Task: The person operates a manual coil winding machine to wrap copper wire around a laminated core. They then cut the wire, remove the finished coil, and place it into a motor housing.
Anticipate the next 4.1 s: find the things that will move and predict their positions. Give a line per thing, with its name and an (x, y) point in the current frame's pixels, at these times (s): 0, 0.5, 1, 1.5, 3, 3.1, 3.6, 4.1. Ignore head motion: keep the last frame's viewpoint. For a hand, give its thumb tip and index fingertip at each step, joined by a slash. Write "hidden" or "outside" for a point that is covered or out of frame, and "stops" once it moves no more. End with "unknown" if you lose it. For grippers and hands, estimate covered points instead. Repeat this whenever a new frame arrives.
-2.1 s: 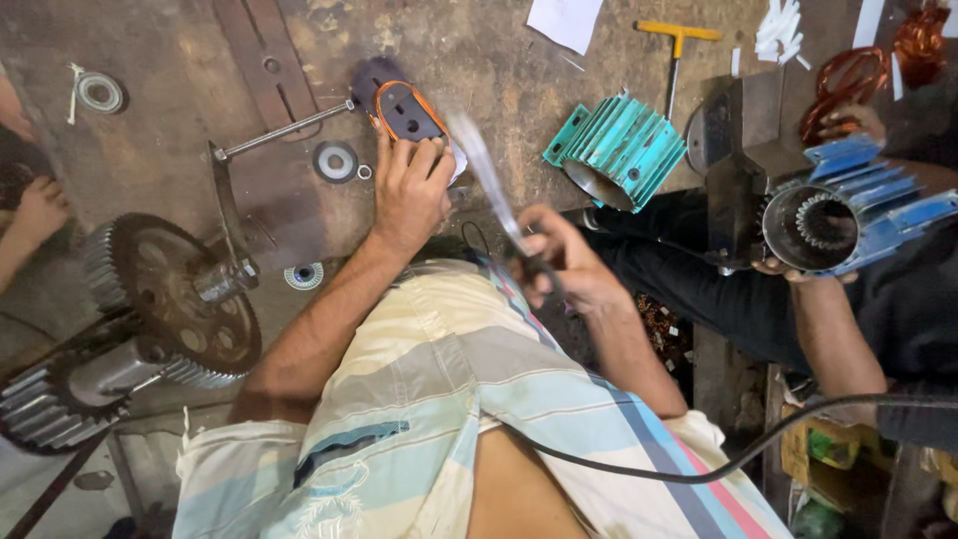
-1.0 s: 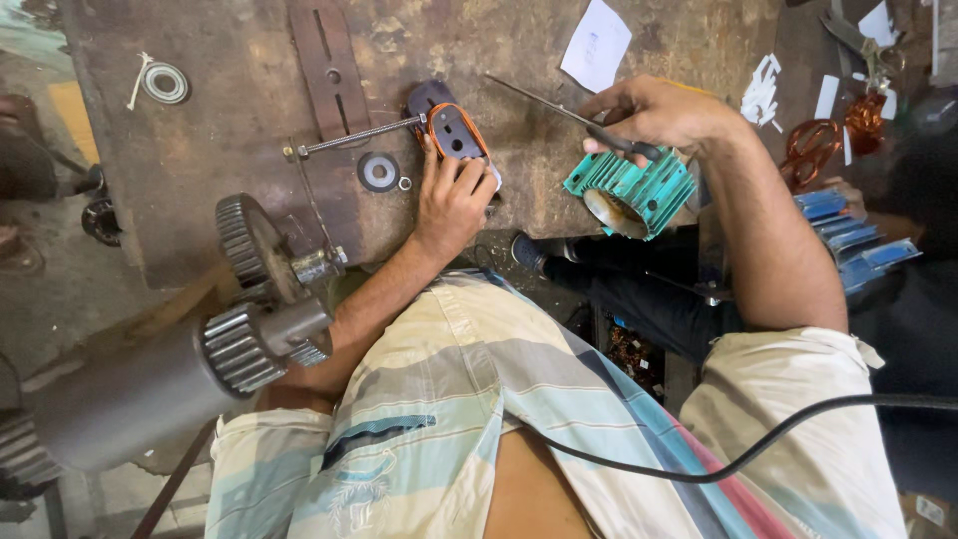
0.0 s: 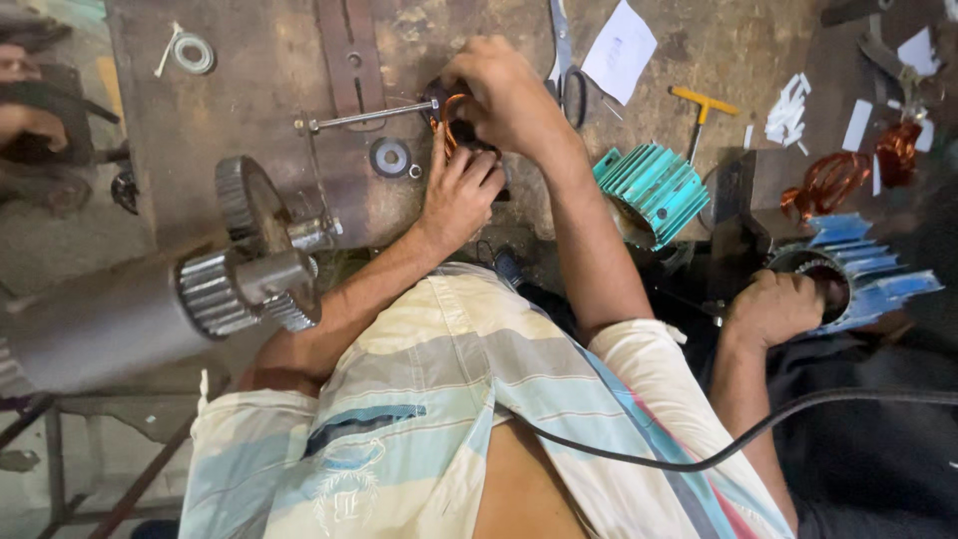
left hand: (489, 185)/(495, 172) (499, 180)/(504, 172) (513, 177)/(512, 170) (518, 173)/(516, 168) (461, 188)/(466, 174) (456, 186)/(463, 174) (445, 192)/(461, 172) (464, 196)/(472, 176)
right hand: (476, 108)/(470, 81) (479, 102)/(468, 83) (485, 100)/(472, 77) (490, 105)/(477, 82) (408, 96)/(402, 63) (410, 103)/(404, 64) (400, 96)/(391, 66) (416, 98)/(409, 79)

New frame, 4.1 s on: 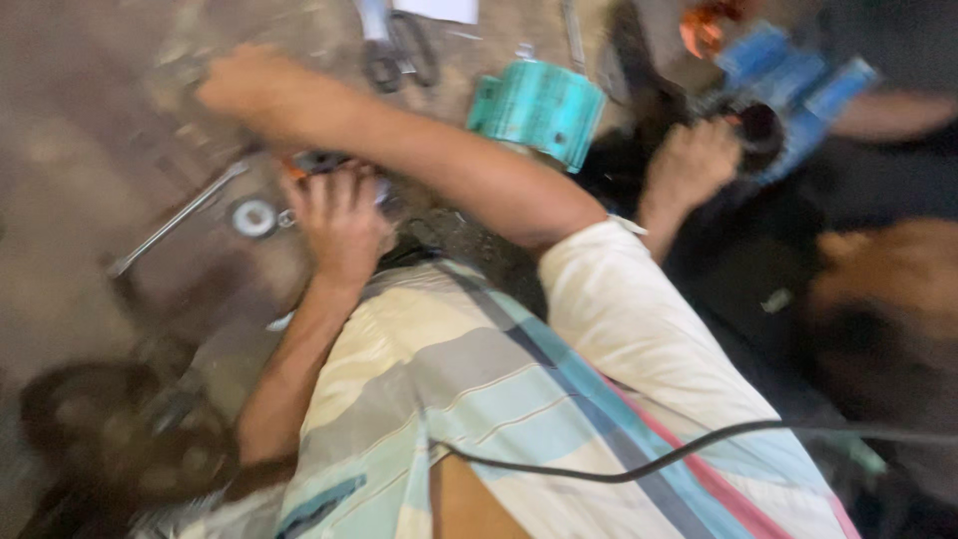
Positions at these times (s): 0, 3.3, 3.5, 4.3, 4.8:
left hand: (368, 194)/(363, 170) (426, 143)/(421, 144) stops
right hand: (259, 120)/(237, 104) (356, 86)/(310, 64) (352, 94)/(315, 63) (367, 87)/(323, 72) (380, 100)/(345, 76)

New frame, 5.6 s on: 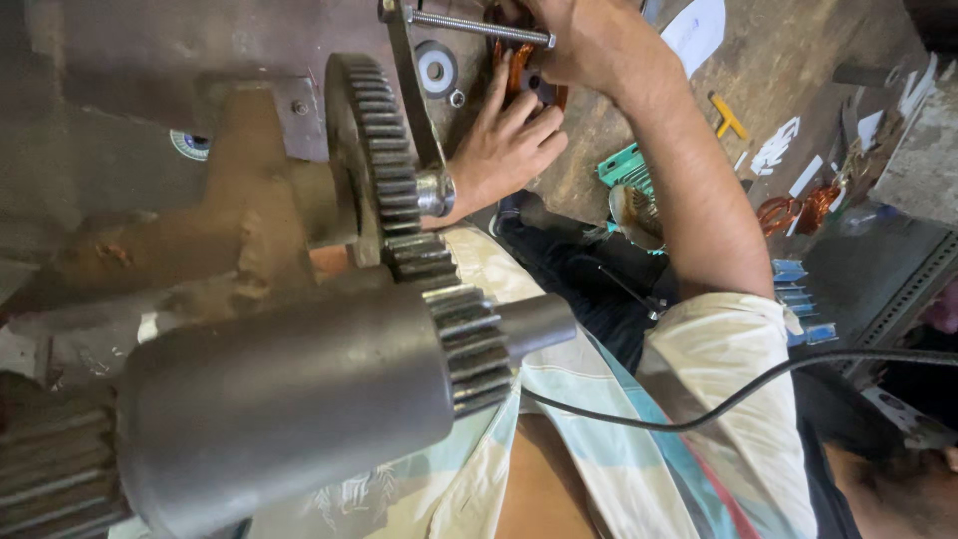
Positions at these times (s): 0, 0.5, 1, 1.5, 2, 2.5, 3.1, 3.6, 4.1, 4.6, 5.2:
copper wire coil: (533, 72) (531, 64) (538, 61) (543, 82) (538, 68) (538, 66) (546, 88) (554, 104) (551, 90) (573, 95) (574, 79)
left hand: (546, 142)/(547, 136) (541, 129)/(544, 123) (541, 126)/(542, 124) (533, 134)/(530, 130) (512, 122)/(496, 110) (501, 126)/(490, 118) (480, 65)/(456, 101) (485, 74)/(459, 110) (491, 58)/(471, 99) (530, 66)/(525, 87) (527, 51)/(519, 91)
right hand: (544, 62)/(523, 15) (532, 50)/(517, 18) (555, 49)/outside (564, 56)/(556, 41) (538, 17)/(522, 6) (521, 2)/outside (514, 41)/(522, 4) outside outside (558, 137)/(571, 130) (546, 179)/(555, 168)

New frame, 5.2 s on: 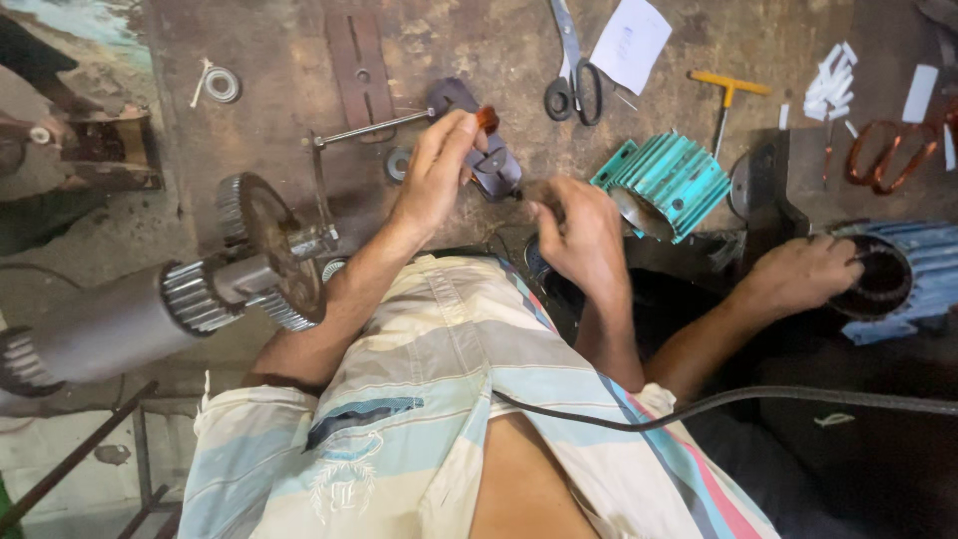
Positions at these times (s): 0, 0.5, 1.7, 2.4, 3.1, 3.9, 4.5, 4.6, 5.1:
copper wire coil: (482, 124) (473, 131) (500, 164) (482, 146) (496, 164) (478, 136) (496, 151) (491, 149) (486, 158)
left hand: (469, 121)/(483, 151) (447, 113)/(466, 143) (492, 154)/(487, 156) (491, 176)/(501, 174) (495, 142)/(492, 143) (475, 116)/(472, 123) (498, 167)/(496, 161) (490, 147)/(483, 148) (482, 138)/(480, 139)
right hand: (538, 208)/(540, 196) (509, 229)/(507, 222) (517, 160)/(525, 157) (482, 136)/(480, 137) (519, 149)/(521, 143) (473, 156)/(477, 136) (480, 147)/(472, 147) (506, 116)/(496, 111) (507, 143)/(507, 136)

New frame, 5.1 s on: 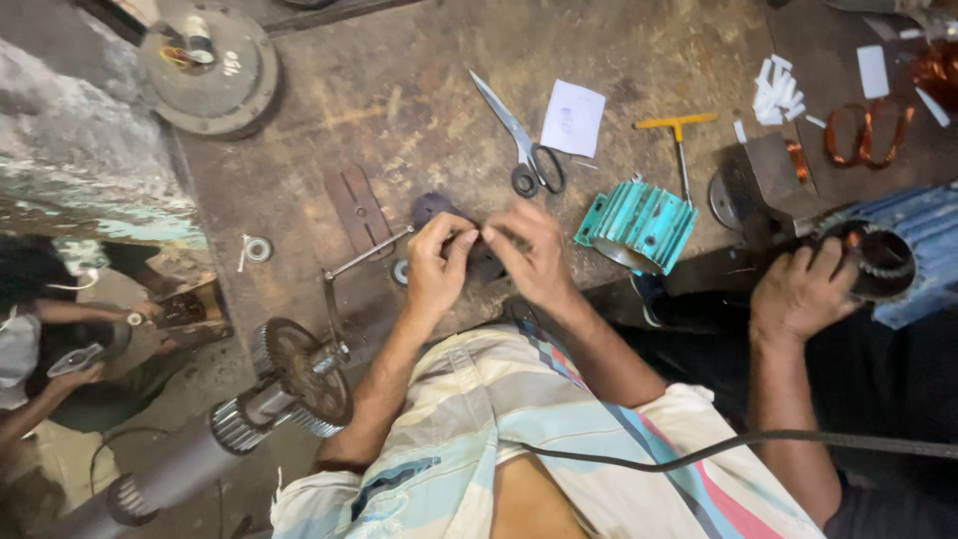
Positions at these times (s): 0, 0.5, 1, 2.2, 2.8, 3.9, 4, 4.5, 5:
black-handled scissors: (524, 144) (523, 148) (514, 150) (497, 231) (499, 229) (524, 171) stops
copper wire coil: (476, 247) (460, 226) (463, 212) (448, 188) (447, 186) (487, 269) (493, 275) (508, 288) (515, 286)
left hand: (469, 231)/(468, 232) (467, 217)/(465, 213) (466, 205)/(463, 194) (456, 179)/(456, 174) (454, 174)/(455, 169) (490, 264)/(487, 261) (496, 271)/(493, 266) (504, 279)/(501, 275) (513, 281)/(514, 275)
right hand: (487, 232)/(487, 225) (524, 199)/(530, 165) (518, 185)/(538, 155) (491, 287)/(514, 263) (497, 278)/(505, 263) (500, 274)/(500, 261) (506, 277)/(506, 265) (516, 285)/(515, 278) (527, 276)/(520, 275)

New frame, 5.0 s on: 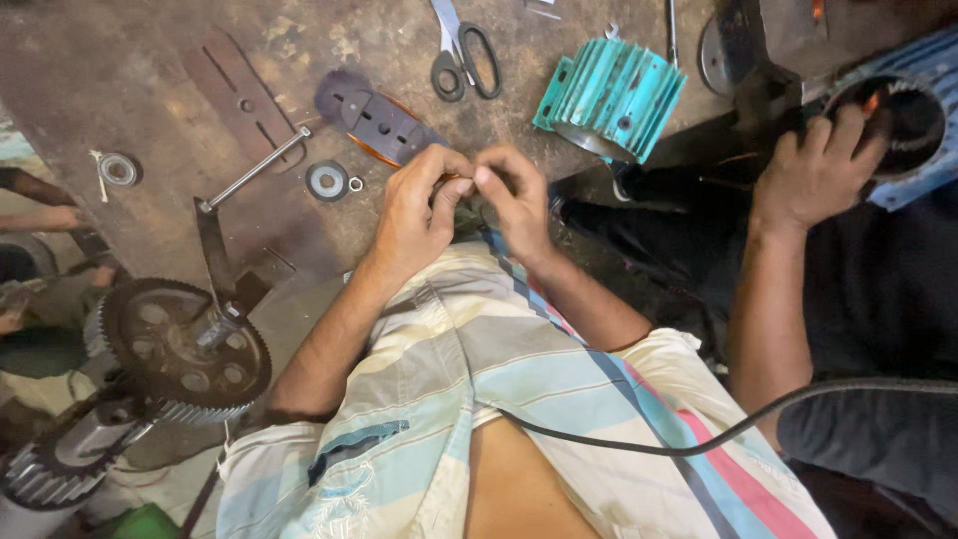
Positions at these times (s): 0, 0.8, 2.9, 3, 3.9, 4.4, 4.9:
copper wire coil: (465, 184) (477, 114) hidden (436, 44) stops
dark slotted divider plate: (376, 121) (376, 121) (376, 121) (360, 121) (239, 120) stops
copper wire coil: (374, 145) (374, 145) (374, 145) (374, 145) (374, 145) (374, 145) (386, 127)
left hand: (462, 179)/(461, 172) (468, 92)/(472, 75) unknown
right hand: (479, 169)/(472, 168) (503, 163)/(513, 137) (471, 176)/(458, 136) (447, 189)/(431, 145) (292, 182)/(278, 124) (500, 165)/(496, 110) (486, 180)/(455, 122)

